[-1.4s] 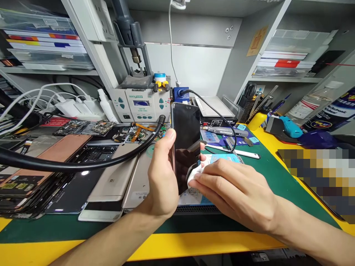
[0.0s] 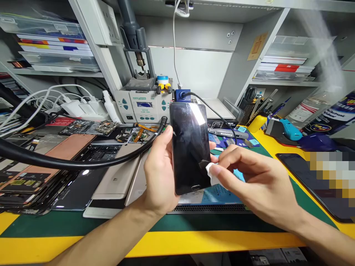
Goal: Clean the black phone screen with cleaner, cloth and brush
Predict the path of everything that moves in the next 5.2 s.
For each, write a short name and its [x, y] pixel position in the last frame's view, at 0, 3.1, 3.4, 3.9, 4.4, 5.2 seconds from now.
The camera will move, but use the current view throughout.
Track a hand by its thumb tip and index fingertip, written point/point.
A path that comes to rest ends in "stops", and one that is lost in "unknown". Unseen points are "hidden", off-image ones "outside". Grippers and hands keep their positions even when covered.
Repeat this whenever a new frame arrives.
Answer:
white cleaning cloth: [212, 173] hidden [202, 176] [199, 178] [193, 180] [198, 175]
left hand: [171, 126]/[206, 135] [171, 134]/[205, 148] [171, 132]/[197, 136] [169, 131]/[194, 134] [168, 131]/[199, 139] [167, 131]/[194, 133]

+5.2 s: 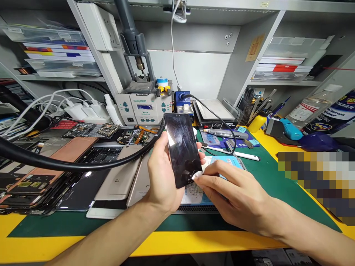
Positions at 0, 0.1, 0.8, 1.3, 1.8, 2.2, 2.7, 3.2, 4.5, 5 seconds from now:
white cleaning cloth: [197, 176] [197, 176] [196, 173] [190, 174] [191, 176] [197, 172] [190, 176] [190, 175] [193, 176] [193, 169]
right hand: [206, 183]/[196, 183] [206, 184]/[196, 184] [207, 185]/[194, 178] [203, 187]/[188, 179] [206, 197]/[190, 182] [211, 191]/[195, 178] [204, 195]/[188, 184] [198, 189]/[186, 184] [205, 194]/[189, 183] [203, 186]/[191, 177]

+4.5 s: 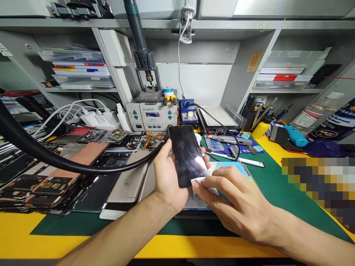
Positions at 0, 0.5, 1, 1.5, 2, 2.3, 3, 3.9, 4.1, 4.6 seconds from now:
white cleaning cloth: [200, 180] [200, 174] [206, 172] [227, 185] [233, 182] [228, 189] [208, 191] [207, 177] [210, 175] [206, 178]
right hand: [211, 198]/[196, 187] [209, 191]/[198, 182] [220, 182]/[205, 178] [223, 167]/[214, 165] [234, 161]/[221, 161] [220, 176]/[214, 167] [210, 181]/[212, 183] [214, 191]/[203, 185] [213, 195]/[203, 190] [213, 194]/[204, 190]

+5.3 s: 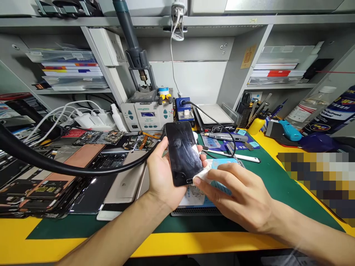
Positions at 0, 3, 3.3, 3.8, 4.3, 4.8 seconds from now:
white cleaning cloth: [202, 174] [190, 179] [195, 179] [204, 177] [206, 175] [195, 176]
left hand: [170, 138]/[194, 140] [168, 139]/[198, 147] [171, 138]/[194, 142] stops
right hand: [214, 191]/[198, 182] [195, 196]/[184, 188] [199, 196]/[188, 187] [208, 194]/[200, 186] [211, 187]/[200, 180] [206, 191]/[194, 183]

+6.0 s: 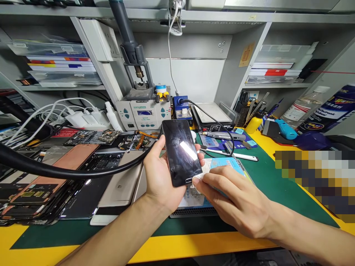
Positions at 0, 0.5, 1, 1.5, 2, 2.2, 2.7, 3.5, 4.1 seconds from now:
white cleaning cloth: [198, 178] [193, 178] [197, 176] [192, 179] [194, 177] [190, 179] [197, 180] [191, 168] [183, 164]
right hand: [210, 198]/[196, 185] [205, 193]/[192, 184] [207, 195]/[192, 183] [203, 198]/[187, 188] [204, 196]/[191, 186] [202, 201]/[188, 190] [208, 197]/[197, 188] [198, 188]/[184, 168] [189, 187]/[171, 169]

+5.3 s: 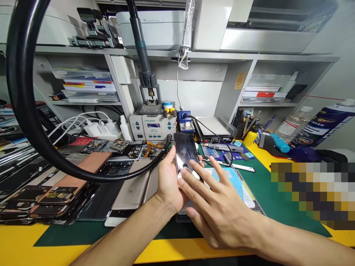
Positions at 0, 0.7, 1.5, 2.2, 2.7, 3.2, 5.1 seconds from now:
black smartphone: [187, 160] [188, 165] [196, 163] [194, 163] [201, 158] [234, 172] hidden
white cleaning cloth: [187, 175] [185, 147] [233, 159] [272, 168] stops
left hand: [177, 146]/[198, 150] [181, 148]/[194, 144] [188, 147]/[206, 151] [189, 148]/[205, 152] [189, 142]/[213, 149] unknown
right hand: [190, 208]/[178, 183] [189, 185]/[183, 152] [198, 140]/[190, 139] [258, 140]/[259, 142] [249, 148]/[247, 158] [247, 185]/[248, 192] [265, 202]/[239, 202]

